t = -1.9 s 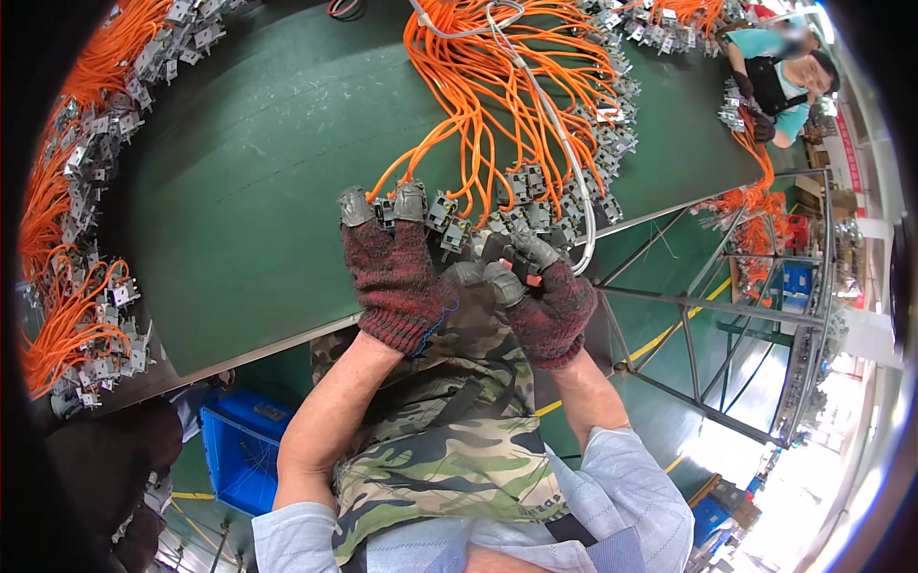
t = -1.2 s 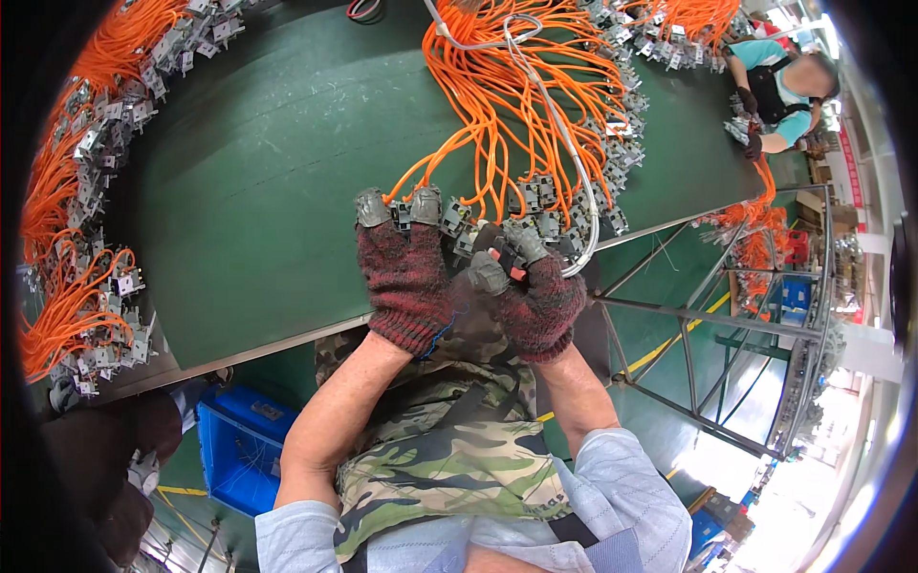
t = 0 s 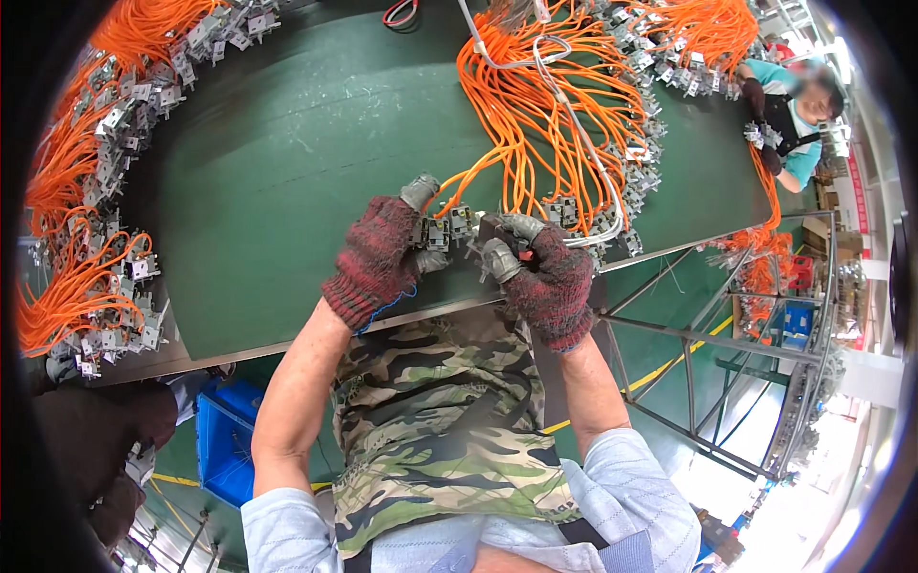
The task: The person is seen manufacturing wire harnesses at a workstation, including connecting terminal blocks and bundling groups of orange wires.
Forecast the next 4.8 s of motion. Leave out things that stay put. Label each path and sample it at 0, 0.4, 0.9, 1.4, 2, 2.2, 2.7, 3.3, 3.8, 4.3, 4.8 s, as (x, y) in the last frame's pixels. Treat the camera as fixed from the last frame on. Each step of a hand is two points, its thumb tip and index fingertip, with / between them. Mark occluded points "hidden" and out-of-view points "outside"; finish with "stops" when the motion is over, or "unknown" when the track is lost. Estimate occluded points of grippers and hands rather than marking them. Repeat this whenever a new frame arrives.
test plug with white cable: (505, 239) (490, 239) (486, 237) (464, 231) (472, 228) (479, 219) (645, 171) (254, 229) (250, 260) stops
orange wire bundle with metal terminals: (545, 122) (542, 118) (548, 116) (548, 115) (558, 93) (566, 103) (557, 101) (571, 93) (571, 93) (571, 86) (631, 75)
left hand: (441, 252)/(429, 181) (444, 250)/(426, 179) (441, 246)/(428, 181) (429, 233)/(422, 175) (443, 233)/(430, 189) (449, 236)/(437, 188) (434, 231)/(442, 199) (409, 236)/(412, 200) (428, 240)/(428, 195) (433, 280)/(428, 227) (519, 285)/(556, 216)
right hand: (493, 253)/(502, 221) (474, 253)/(490, 221) (475, 251)/(490, 221) (452, 244)/(466, 211) (462, 229)/(465, 206) (466, 227)/(467, 205) (651, 158)/(641, 145) (277, 266)/(255, 248) (333, 136)/(333, 101) (473, 17)/(489, 5) (676, 24)/(671, 22)

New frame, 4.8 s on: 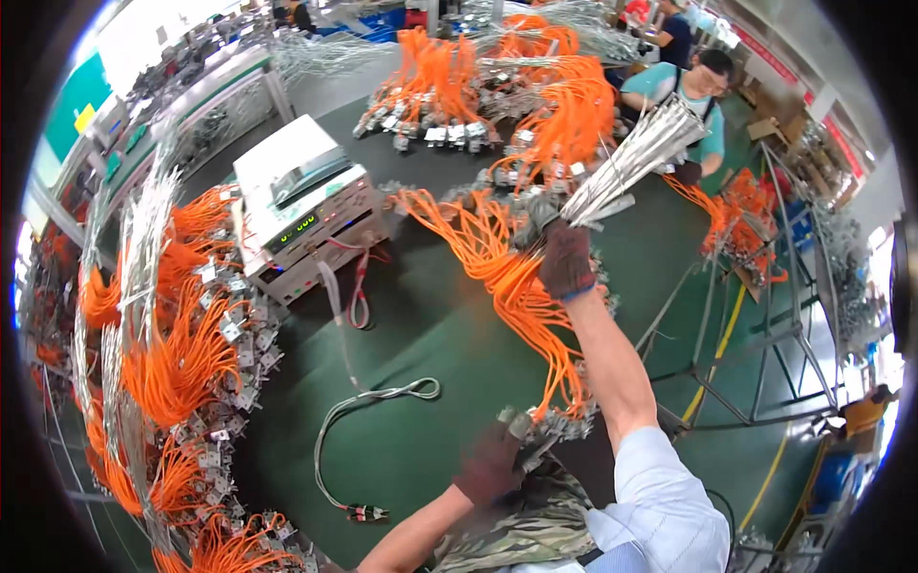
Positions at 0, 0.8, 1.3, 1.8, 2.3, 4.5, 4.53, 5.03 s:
orange wire bundle with metal terminals: (528, 279) (637, 260) (623, 287) (609, 295) (609, 315) (634, 159) stops
left hand: (524, 462)/(524, 418) (613, 163)/(602, 142) (601, 171)/(575, 141) (591, 159)/(596, 150) outside (528, 318)/(499, 298) (527, 324)/(497, 306) (543, 357)/(516, 345)
right hand: (537, 213)/(533, 212) (649, 203)/(632, 206) (645, 243)/(611, 240) (628, 241)/(614, 245) (625, 271)/(601, 267) (650, 81)/(653, 67) (655, 98)/(657, 84) (669, 132)/(677, 123)

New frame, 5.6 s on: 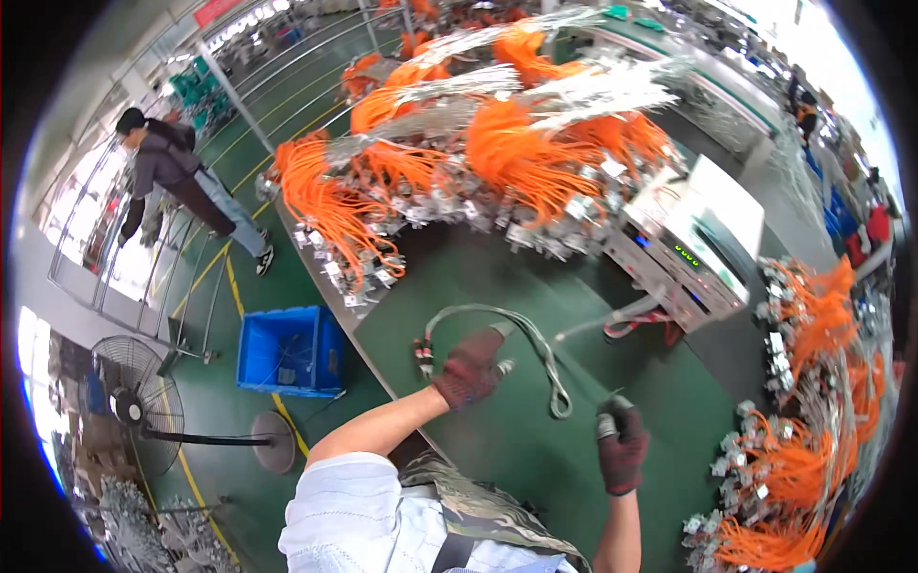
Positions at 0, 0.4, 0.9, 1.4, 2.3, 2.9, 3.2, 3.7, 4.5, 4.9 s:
orange wire bundle with metal terminals: (318, 193) (318, 193) (318, 193) (318, 193) (332, 201) (335, 275) (381, 310) (380, 314) (354, 374) (300, 414)
small orange wire bundle: hidden hidden hidden hidden hidden hidden (420, 314) (427, 328) (420, 286) (440, 191)
thick orange wire bundle: (524, 148) (524, 148) (524, 148) (542, 141) (547, 163) stops
left hand: (508, 365)/(506, 329) (369, 222)/(356, 192) (506, 129)/(494, 99) (539, 136)/(530, 126) (348, 150)/(354, 140) (320, 192)/(336, 202) (370, 234)/(393, 235) (376, 259)/(406, 244) (330, 322)/(348, 310) (215, 354)/(248, 353)
right hand: (601, 421)/(610, 403) (510, 348)/(517, 321) (570, 155)/(566, 157) (568, 125)/(554, 125) (510, 159)/(523, 145) (319, 191)/(317, 196) (399, 239)/(398, 229) (411, 273)/(408, 254) (413, 231)/(406, 230) (454, 111)/(452, 122)

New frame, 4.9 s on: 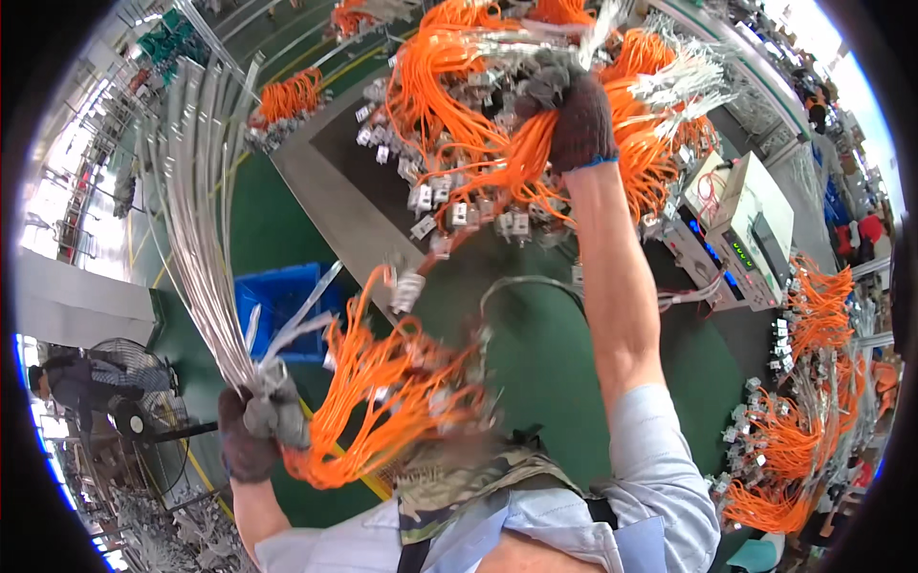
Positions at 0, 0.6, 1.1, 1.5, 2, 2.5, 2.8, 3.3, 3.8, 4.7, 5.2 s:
orange wire bundle with metal terminals: (344, 415) (306, 419) (395, 412) (621, 453) (743, 471) (759, 463) (763, 464) (769, 466) (761, 440) (759, 474) (752, 505)
small orange wire bundle: (524, 158) (425, 134) (421, 147) stops
left hand: (248, 388)/(288, 373) (234, 384)/(254, 376) (336, 347)/(358, 334) (695, 310)/(754, 266) (657, 382)/(678, 340) (675, 404)/(693, 390) (666, 475)/(680, 473) (653, 487)/(671, 480) (654, 494)/(668, 478) (638, 442)/(655, 421) (617, 472)/(642, 456)
right hand: (554, 68)/(554, 81) (469, 53)/(476, 69) (430, 267)/(421, 216) (698, 384)/(659, 358) (806, 464)/(805, 453) (816, 483)/(811, 484) (813, 483)/(809, 484) (814, 475)/(812, 473) (817, 462)/(813, 458) (807, 495)/(802, 493) (798, 528)/(801, 518)

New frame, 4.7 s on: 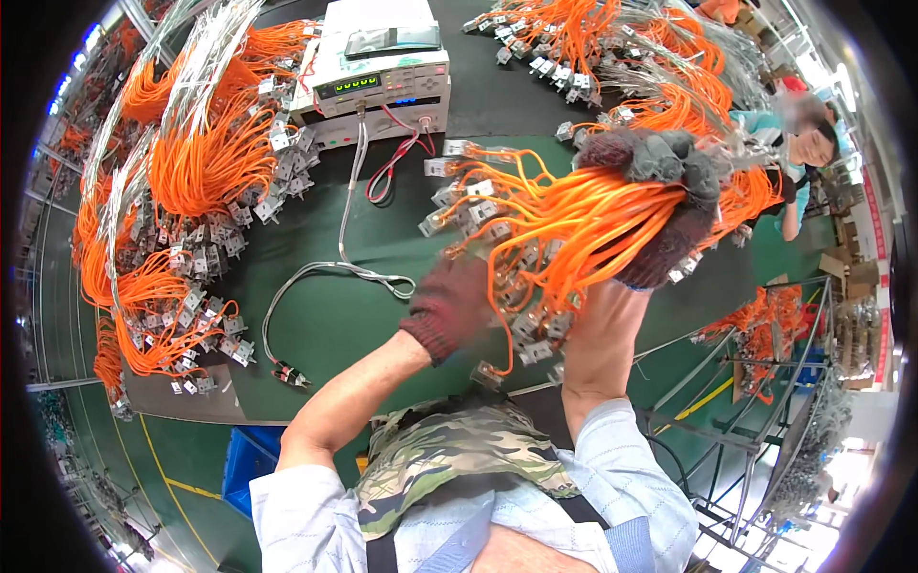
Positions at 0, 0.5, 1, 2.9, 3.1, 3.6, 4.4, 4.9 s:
orange wire bundle with metal terminals: (595, 222) (652, 246) (481, 234) (435, 246) (426, 237) (429, 256) (426, 269) (423, 274)
left hand: (485, 305)/(477, 275) (504, 344)/(508, 309) (324, 251)/(325, 238) (352, 170)/(342, 157) (347, 174)/(345, 168) (374, 197)/(348, 172) (414, 366)/(400, 328) (418, 380)/(414, 348)
right hand: (708, 168)/(694, 175) (756, 210)/(744, 197) (373, 232)/(378, 212) (468, 383)/(471, 381) (445, 378)/(444, 375) (478, 388)/(490, 368) (427, 405)/(430, 380) (411, 373)/(445, 333)

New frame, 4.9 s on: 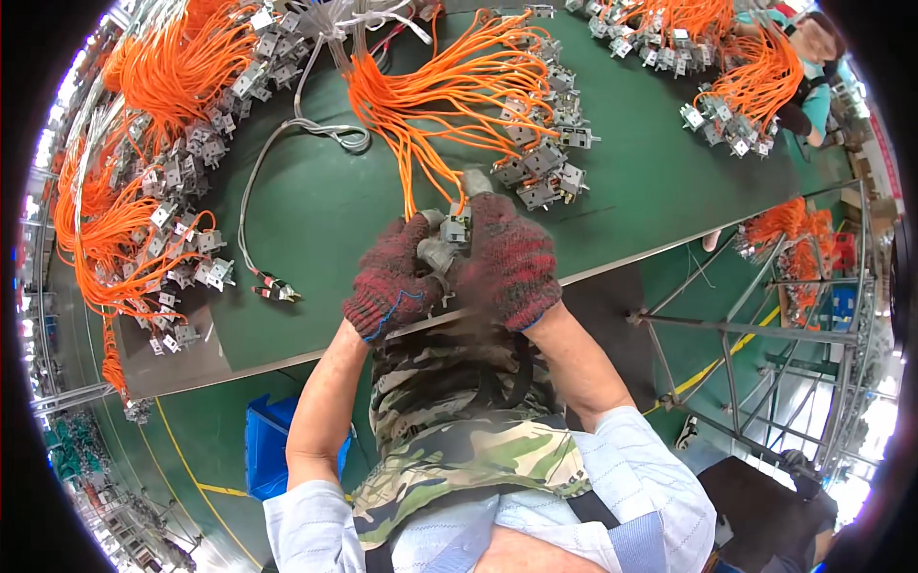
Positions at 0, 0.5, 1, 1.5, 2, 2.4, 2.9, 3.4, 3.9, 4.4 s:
left hand: (447, 269)/(436, 224) (461, 256)/(453, 228) (447, 248)/(445, 222) (407, 250)/(399, 194) (485, 232)/(489, 207) (440, 279)/(443, 249) (511, 187)/(504, 152) (487, 212)/(466, 203) (489, 204)/(491, 145) (488, 195)/(512, 167)
right hand: (436, 248)/(477, 182) (479, 205)/(495, 151) (474, 210)/(452, 178) (484, 271)/(498, 205) (523, 191)/(546, 146) (495, 269)/(507, 243) (500, 275)/(506, 231) (502, 276)/(505, 236) (549, 183)/(557, 151) (527, 248)/(524, 222)

